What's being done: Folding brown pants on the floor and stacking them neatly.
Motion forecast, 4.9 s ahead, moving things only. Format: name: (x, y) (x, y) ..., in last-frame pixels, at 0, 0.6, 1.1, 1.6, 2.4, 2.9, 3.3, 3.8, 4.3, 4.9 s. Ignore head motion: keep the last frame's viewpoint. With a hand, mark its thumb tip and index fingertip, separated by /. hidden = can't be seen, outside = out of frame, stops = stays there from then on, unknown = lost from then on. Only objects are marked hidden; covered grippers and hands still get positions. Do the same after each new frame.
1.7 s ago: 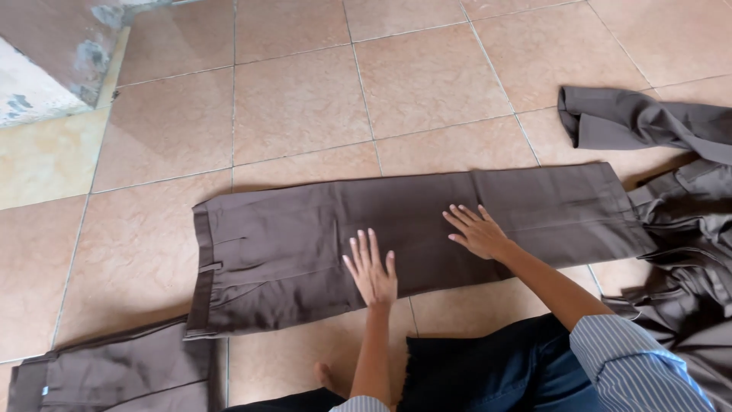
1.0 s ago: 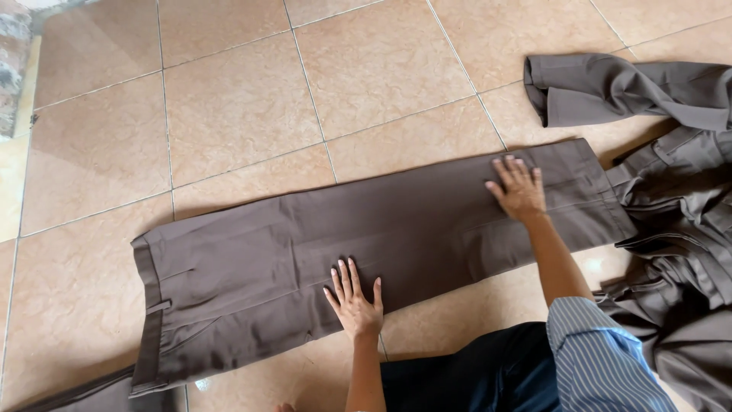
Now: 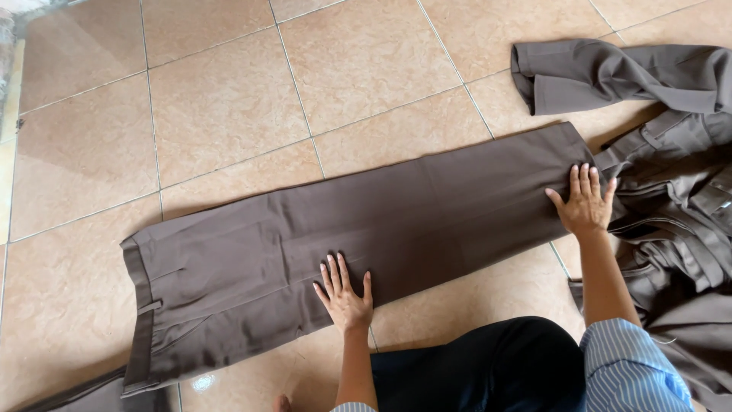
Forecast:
right hand: (546, 189)/(573, 164) (464, 181)/(464, 155) (464, 175)/(474, 148) (507, 178)/(514, 154) (514, 207)/(518, 182) (462, 222)/(456, 196) (484, 194)/(483, 171) (563, 148)/(581, 143) (554, 163)/(584, 152) (576, 169)/(605, 166)

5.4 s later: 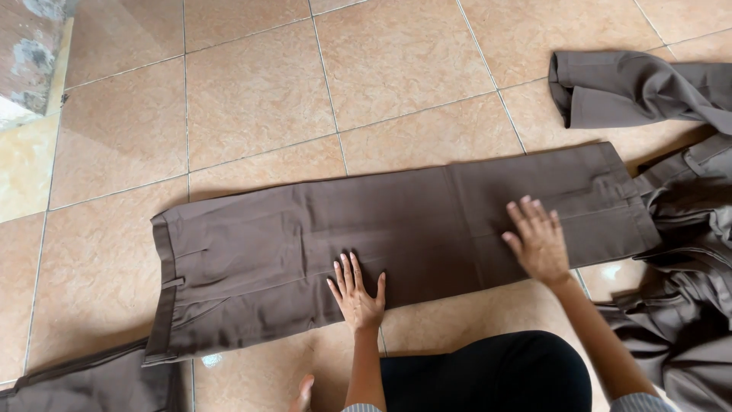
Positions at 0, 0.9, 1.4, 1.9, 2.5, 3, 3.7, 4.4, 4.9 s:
brown pants: (400, 240) (400, 240) (400, 240) (400, 240) (400, 240) (401, 243) (382, 277) (385, 280) (379, 269)
left hand: (386, 275)/(353, 255) (385, 272)/(352, 251) (383, 275)/(352, 256) (350, 283)/(325, 269) (236, 319)/(207, 312) (193, 320)/(174, 313) (196, 320)/(193, 304) (168, 308)/(177, 304) (165, 310)/(156, 316)
right hand: (512, 232)/(520, 203) (457, 268)/(446, 244) (518, 204)/(529, 178) (360, 272)/(355, 250) (365, 272)/(358, 250) (364, 271)/(359, 249) (203, 335)/(196, 304) (195, 299)/(192, 290) (274, 337)/(245, 317)

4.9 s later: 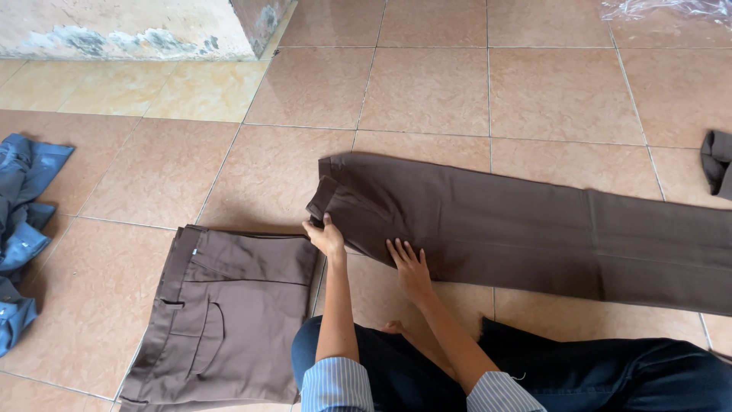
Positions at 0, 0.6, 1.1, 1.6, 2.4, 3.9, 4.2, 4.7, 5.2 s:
brown pants: (520, 235) (520, 223) (520, 223) (520, 223) (547, 225) (471, 227) (463, 227) (467, 226) (490, 224)
left hand: (324, 212)/(313, 216) (390, 229)/(365, 214) (446, 258)/(424, 243) (446, 255)/(425, 239) (542, 256)/(523, 233) (478, 204)/(462, 207) (460, 218)/(447, 213) (469, 224)/(458, 201) (485, 232)/(477, 212)
right hand: (401, 265)/(386, 239) (421, 251)/(418, 233) (525, 243)/(526, 223) (687, 261)/(716, 268) outside (509, 244)/(488, 225) (556, 225)/(563, 207) (580, 228)/(600, 223) (615, 210)/(619, 211)

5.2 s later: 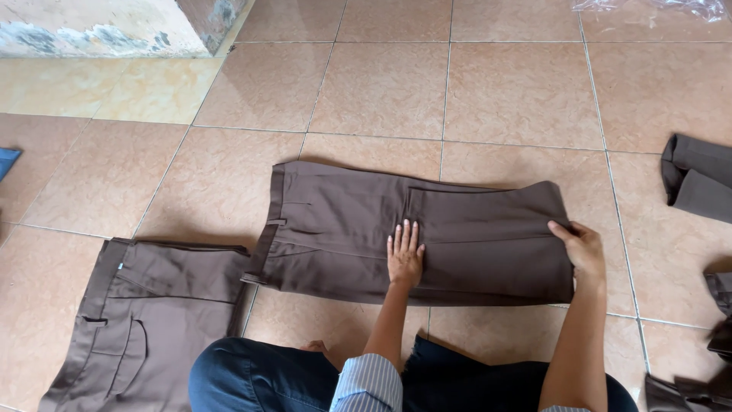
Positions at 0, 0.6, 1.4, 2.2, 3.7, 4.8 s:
brown pants: (414, 243) (418, 248) (405, 240) (425, 232) (437, 260) (439, 282)
left hand: (424, 246)/(416, 224) (480, 191)/(486, 190) (341, 221)/(328, 223) (364, 223)/(354, 209) (386, 257)/(358, 246) (380, 261)/(372, 260)
right hand: (552, 226)/(558, 227) (484, 215)/(486, 207) (437, 246)/(442, 226) (486, 226)/(494, 207) (449, 255)/(450, 233) (498, 270)/(510, 262)

